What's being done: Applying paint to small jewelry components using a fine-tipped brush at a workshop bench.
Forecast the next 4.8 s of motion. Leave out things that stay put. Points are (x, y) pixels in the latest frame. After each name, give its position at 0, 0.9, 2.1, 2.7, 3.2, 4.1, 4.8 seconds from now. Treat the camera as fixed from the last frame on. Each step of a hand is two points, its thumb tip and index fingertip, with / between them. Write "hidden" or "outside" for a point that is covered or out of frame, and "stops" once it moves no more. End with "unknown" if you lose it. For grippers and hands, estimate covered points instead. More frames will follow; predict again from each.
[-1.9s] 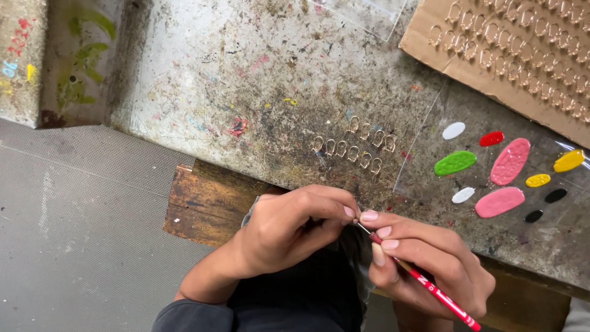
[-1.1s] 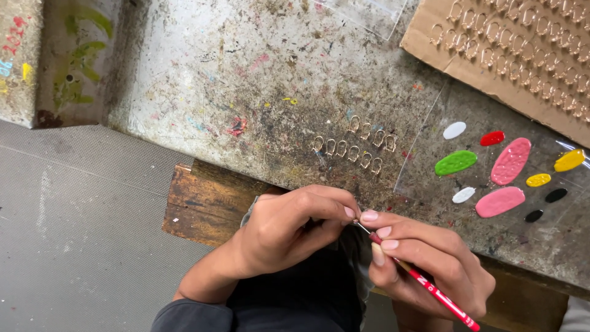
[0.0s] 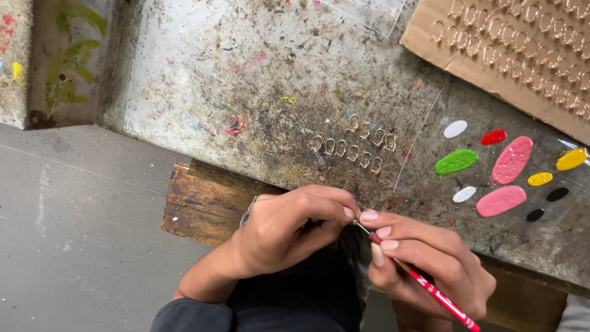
red fine-tipped paintbrush: (419, 278) (460, 316) outside outside outside (441, 278) (432, 274)
small gold jewelry component: (355, 221) (360, 222) (337, 211) (357, 217) (360, 217) (366, 218) (365, 216)
left hand: (341, 224)/(345, 216) (349, 222)/(349, 217) (338, 210)/(330, 211) (348, 216)/(344, 216) (351, 219)/(347, 216) (351, 226)/(348, 216) (351, 225)/(350, 214)
right hand: (376, 252)/(387, 244) (434, 277)/(441, 291) outside (557, 186)/(577, 193) (538, 149)/(555, 158) (393, 243)/(406, 247) (384, 247)/(397, 244)

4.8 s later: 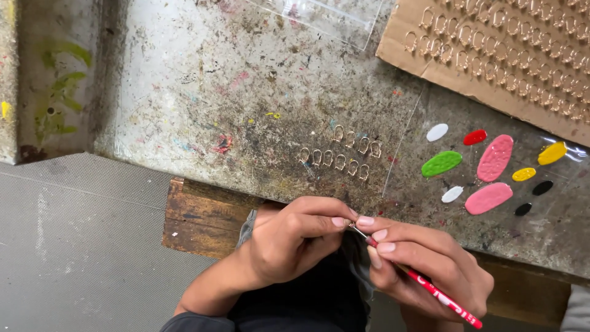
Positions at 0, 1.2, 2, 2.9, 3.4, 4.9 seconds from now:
small gold jewelry component: (351, 224) (349, 225) (349, 224) (349, 224) (349, 225) (343, 238)
right hand: (371, 254)/(383, 250) (369, 253)/(383, 250) (369, 254)/(383, 250) (369, 253)/(382, 250) (375, 257)/(391, 251) outside

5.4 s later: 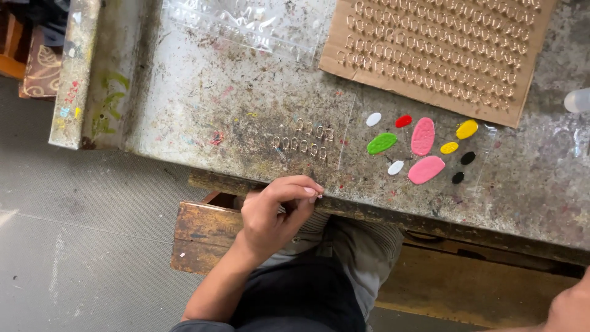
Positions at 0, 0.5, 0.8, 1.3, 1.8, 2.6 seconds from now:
red fine-tipped paintbrush: hidden outside outside outside outside (558, 243)
small gold jewelry component: (319, 196) (320, 191) (315, 189) (314, 186) (303, 202) hidden
left hand: (312, 195)/(308, 196) (311, 190)/(307, 191) (310, 188)/(304, 189) (306, 184)/(303, 183) (295, 197)/(296, 196) outside

